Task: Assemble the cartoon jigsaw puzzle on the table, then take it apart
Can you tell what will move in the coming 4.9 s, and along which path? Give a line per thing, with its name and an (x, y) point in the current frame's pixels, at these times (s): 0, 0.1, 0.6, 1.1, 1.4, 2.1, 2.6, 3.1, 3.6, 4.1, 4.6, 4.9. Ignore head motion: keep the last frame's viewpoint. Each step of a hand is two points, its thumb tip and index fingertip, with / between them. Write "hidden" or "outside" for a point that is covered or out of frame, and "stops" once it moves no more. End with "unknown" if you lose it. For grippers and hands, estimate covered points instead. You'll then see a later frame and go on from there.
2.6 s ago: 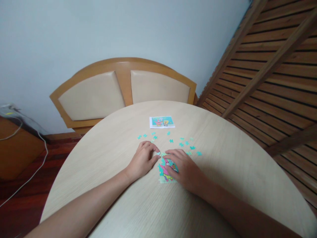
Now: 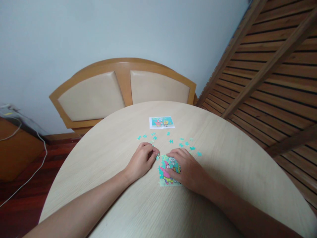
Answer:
pale green jigsaw piece: hidden hidden (188, 154) (188, 154) (188, 154) (188, 154) (189, 154) (185, 156) (166, 161) (165, 158) stops
left hand: (157, 153)/(160, 156) (157, 153)/(159, 155) (146, 146)/(147, 143) (148, 147)/(149, 143) (154, 153)/(157, 151) (157, 157)/(161, 156) (156, 158)/(160, 156) (157, 156)/(161, 154) (169, 163)/(171, 166) (162, 156)/(164, 162) (161, 155)/(162, 158) (163, 157)/(163, 161)
right hand: (168, 168)/(166, 158) (168, 166)/(167, 158) (200, 142)/(199, 141) (191, 154)/(190, 152) (190, 154)/(191, 154) (191, 155)/(189, 155) (189, 157)/(184, 155) (186, 158)/(183, 158) (171, 164)/(168, 167) (169, 162)/(167, 156) (168, 162)/(164, 155) (169, 163)/(164, 158)

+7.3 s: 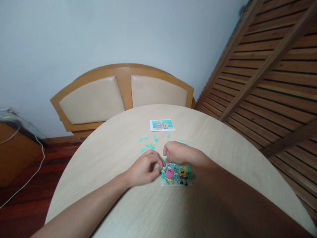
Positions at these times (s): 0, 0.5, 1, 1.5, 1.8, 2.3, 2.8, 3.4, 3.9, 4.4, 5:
left hand: (161, 167)/(163, 171) (160, 173)/(163, 176) (162, 155)/(163, 158) (160, 160)/(162, 162) (162, 158)/(164, 161) (158, 160)/(161, 155) (160, 161)/(162, 157) (160, 161)/(161, 159) (161, 162)/(162, 160) (161, 161)/(161, 159) (157, 160)/(158, 161)
right hand: (170, 161)/(165, 158) (168, 160)/(165, 157) (186, 152)/(184, 154) (169, 169)/(167, 161) (170, 168)/(164, 163) (170, 169)/(166, 166) (170, 169)/(167, 167) (170, 170)/(166, 168) (170, 170)/(167, 168) (170, 170)/(167, 168) (189, 152)/(186, 154)

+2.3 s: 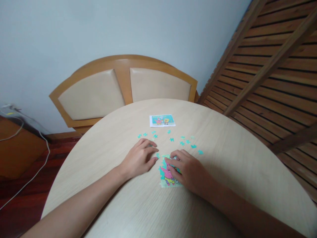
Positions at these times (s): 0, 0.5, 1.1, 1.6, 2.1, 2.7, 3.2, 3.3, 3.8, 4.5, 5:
left hand: (157, 158)/(161, 152) (159, 158)/(161, 154) (159, 158)/(161, 156) (160, 159)/(161, 157) (160, 159)/(161, 156) (156, 157)/(157, 158) (153, 153)/(156, 147) (153, 152)/(155, 146) (166, 169)/(168, 155) (160, 161)/(163, 157) (158, 157)/(162, 157)
right hand: (169, 166)/(166, 163) (169, 167)/(166, 164) (170, 168)/(166, 166) (170, 168)/(166, 166) (170, 168)/(166, 166) (190, 149)/(187, 151) (189, 148)/(185, 140) (189, 148)/(186, 141) (185, 147)/(181, 143) (186, 148)/(183, 147) (179, 146)/(180, 144)

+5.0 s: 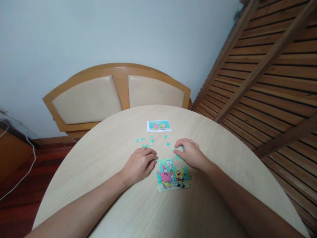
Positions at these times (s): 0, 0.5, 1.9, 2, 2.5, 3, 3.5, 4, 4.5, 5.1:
partly assembled cartoon jigsaw puzzle: (173, 176) (173, 176) (171, 176) (171, 176) (171, 176) (171, 176) (171, 175) (170, 167) (170, 170) (172, 173)
light turquoise jigsaw piece: (174, 149) (174, 152) (183, 165) (183, 165) (183, 166) (181, 163) (184, 165) (185, 170) (185, 165) (180, 159)
left hand: (155, 161)/(158, 161) (164, 175)/(166, 165) (164, 191)/(173, 178) (164, 191)/(173, 178) (164, 192)/(173, 179) (164, 192)/(172, 178) (164, 190)/(172, 178) (162, 181)/(170, 169) (161, 184)/(170, 173) (163, 187)/(172, 177)
right hand: (175, 151)/(175, 149) (176, 153)/(172, 150) (182, 164)/(184, 167) (183, 164)/(185, 168) (184, 164)/(186, 168) (181, 160)/(184, 166) (183, 163)/(189, 169) (187, 171)/(197, 172) (186, 163)/(193, 169) (181, 159)/(179, 158)

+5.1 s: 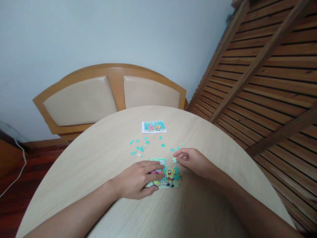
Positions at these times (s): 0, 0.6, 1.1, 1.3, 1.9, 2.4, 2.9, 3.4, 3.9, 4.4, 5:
left hand: (157, 189)/(166, 178) (160, 190)/(166, 185) (161, 193)/(167, 186) (161, 193)/(166, 186) (161, 193)/(167, 187) (161, 193)/(167, 187) (161, 193)/(167, 187) (161, 192)/(166, 187) (161, 192)/(166, 187) (161, 192)/(167, 186) (152, 169)/(156, 168)
right hand: (176, 160)/(173, 159) (175, 159)/(170, 158) (171, 160)/(166, 159) (172, 159)/(167, 158) (172, 158)/(167, 157) (172, 159)/(166, 158) (172, 161)/(168, 158) (169, 163)/(167, 157) (174, 163)/(167, 160) (173, 162)/(172, 159) (190, 149)/(189, 150)

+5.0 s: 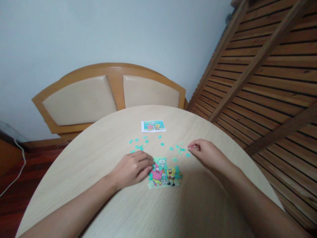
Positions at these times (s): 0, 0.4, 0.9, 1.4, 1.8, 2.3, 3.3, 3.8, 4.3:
left hand: (151, 168)/(155, 167) (139, 150)/(140, 144) (140, 151)/(142, 145) (130, 149)/(135, 144) (136, 150)/(139, 146) (137, 150)/(138, 148) (138, 149)/(140, 146) stops
right hand: (189, 148)/(188, 149) (181, 148)/(180, 144) (171, 150)/(169, 146) (153, 142)/(149, 136) (148, 146)/(144, 142) (168, 151)/(163, 148) (191, 150)/(189, 152) (187, 153)/(186, 153) (188, 153)/(185, 152)

